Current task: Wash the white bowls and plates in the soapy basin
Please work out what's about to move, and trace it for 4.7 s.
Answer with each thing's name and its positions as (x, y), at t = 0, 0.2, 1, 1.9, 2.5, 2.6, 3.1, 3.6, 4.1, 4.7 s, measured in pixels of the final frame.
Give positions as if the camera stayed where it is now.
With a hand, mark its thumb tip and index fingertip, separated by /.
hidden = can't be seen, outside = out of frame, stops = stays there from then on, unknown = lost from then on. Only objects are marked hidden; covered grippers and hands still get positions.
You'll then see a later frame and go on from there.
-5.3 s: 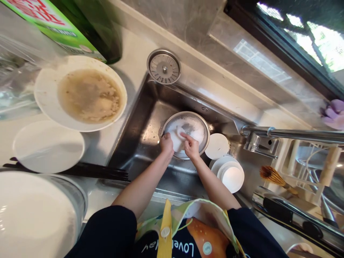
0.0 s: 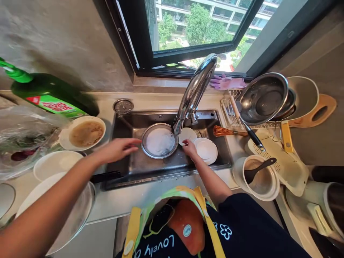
small white bowl: (206, 150) (204, 149) (202, 151) (192, 158) (164, 152) (157, 149) (158, 145) (159, 146) (162, 144) hidden
left hand: (137, 148)/(140, 143) (168, 153)/(171, 150) (187, 158)/(190, 151) (175, 169)/(177, 168) (159, 150)/(160, 148) (154, 150)/(152, 145) (158, 141)/(154, 139) (158, 140)/(157, 138) (155, 137)/(156, 138) unknown
right hand: (185, 146)/(183, 143) (207, 143)/(205, 139) (208, 155)/(204, 154) (199, 161)/(194, 158) (172, 152)/(174, 153) (169, 149)/(170, 150) (167, 140)/(165, 137) (163, 150)/(159, 147) stops

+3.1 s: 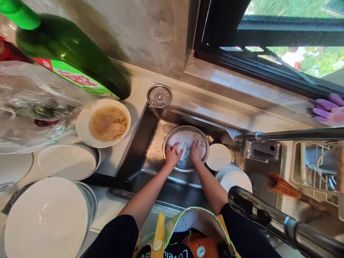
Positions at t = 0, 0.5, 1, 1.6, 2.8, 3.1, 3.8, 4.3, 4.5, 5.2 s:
white dishcloth: hidden (185, 153) (182, 157) (185, 151) (181, 155) (186, 144) (186, 146) (188, 149) (184, 144) (182, 157)
right hand: (192, 149)/(191, 144) (183, 158)/(179, 151) (184, 159)/(179, 154) (184, 156)/(180, 152) (183, 157)/(177, 154) (186, 154)/(180, 154) (183, 154)/(179, 155) (189, 150)/(188, 146) (182, 150)/(180, 144) (185, 163)/(178, 157)

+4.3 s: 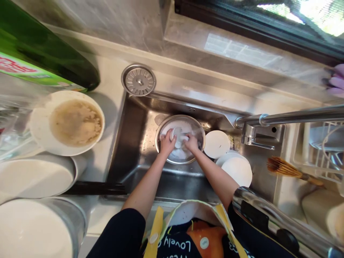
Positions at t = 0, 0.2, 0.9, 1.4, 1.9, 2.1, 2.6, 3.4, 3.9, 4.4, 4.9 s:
white dishcloth: (184, 139) (180, 134) (178, 149) (181, 135) (172, 144) (183, 145) (180, 137) (188, 136) (181, 137) (178, 149) (176, 143)
left hand: (176, 136)/(173, 129) (175, 135)/(174, 129) (175, 135)/(176, 132) (171, 135)/(176, 139) (170, 135)/(170, 130) (177, 141)/(174, 134) unknown
right hand: (186, 140)/(184, 136) (178, 141)/(175, 134) (182, 154)/(174, 149) (180, 148)/(175, 145) (176, 148)/(173, 148) (184, 146)/(183, 147) (178, 136)/(175, 131) (187, 138)/(186, 136) (177, 147)/(172, 143) (176, 149)/(174, 148) (174, 142)/(172, 140)

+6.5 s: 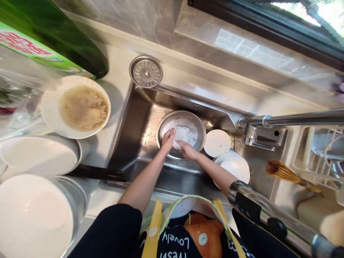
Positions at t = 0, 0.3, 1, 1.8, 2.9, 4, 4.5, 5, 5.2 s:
small white bowl: (181, 138) (178, 149) (176, 136) (178, 136) (176, 141) (170, 140) (172, 136) (176, 138) (177, 139)
white dishcloth: (177, 144) (180, 135) (173, 142) (181, 134) (175, 139) (190, 128) (185, 131) (184, 138) (183, 134)
left hand: (175, 131)/(175, 130) (173, 134)/(179, 144) (173, 131)/(173, 127) (178, 130)/(178, 125) (170, 132)/(178, 135) (172, 139)/(171, 136) (179, 140)/(175, 138) (181, 143)/(181, 141) (181, 144)/(182, 143)
right hand: (181, 149)/(173, 143) (182, 145)/(176, 149) (174, 147)/(173, 145) (181, 137)/(176, 131) (176, 141)/(171, 136) (185, 134)/(186, 128) (183, 133)/(183, 132) (178, 126)/(177, 130) (180, 128)/(179, 131)

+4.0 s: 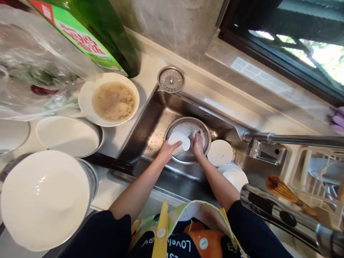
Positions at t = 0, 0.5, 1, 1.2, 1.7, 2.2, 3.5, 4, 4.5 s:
small white bowl: (180, 142) (181, 139) (185, 141) (185, 142) (186, 147) (189, 141) (187, 143) (184, 140) (188, 141)
white dishcloth: (197, 135) (194, 136) (192, 142) (192, 138) (192, 142) hidden hidden (188, 141) (189, 139)
left hand: (182, 141)/(180, 138) (187, 144)/(183, 141) (189, 146)/(189, 145) (190, 147)/(189, 146) (191, 146)/(191, 146) (192, 147)/(192, 144) (188, 143)/(189, 144) (188, 142)/(188, 144) (188, 141)/(191, 140)
right hand: (191, 139)/(192, 134) (191, 137)/(191, 136) (188, 131)/(186, 134) (191, 132)/(188, 135) (190, 133)/(188, 136) unknown

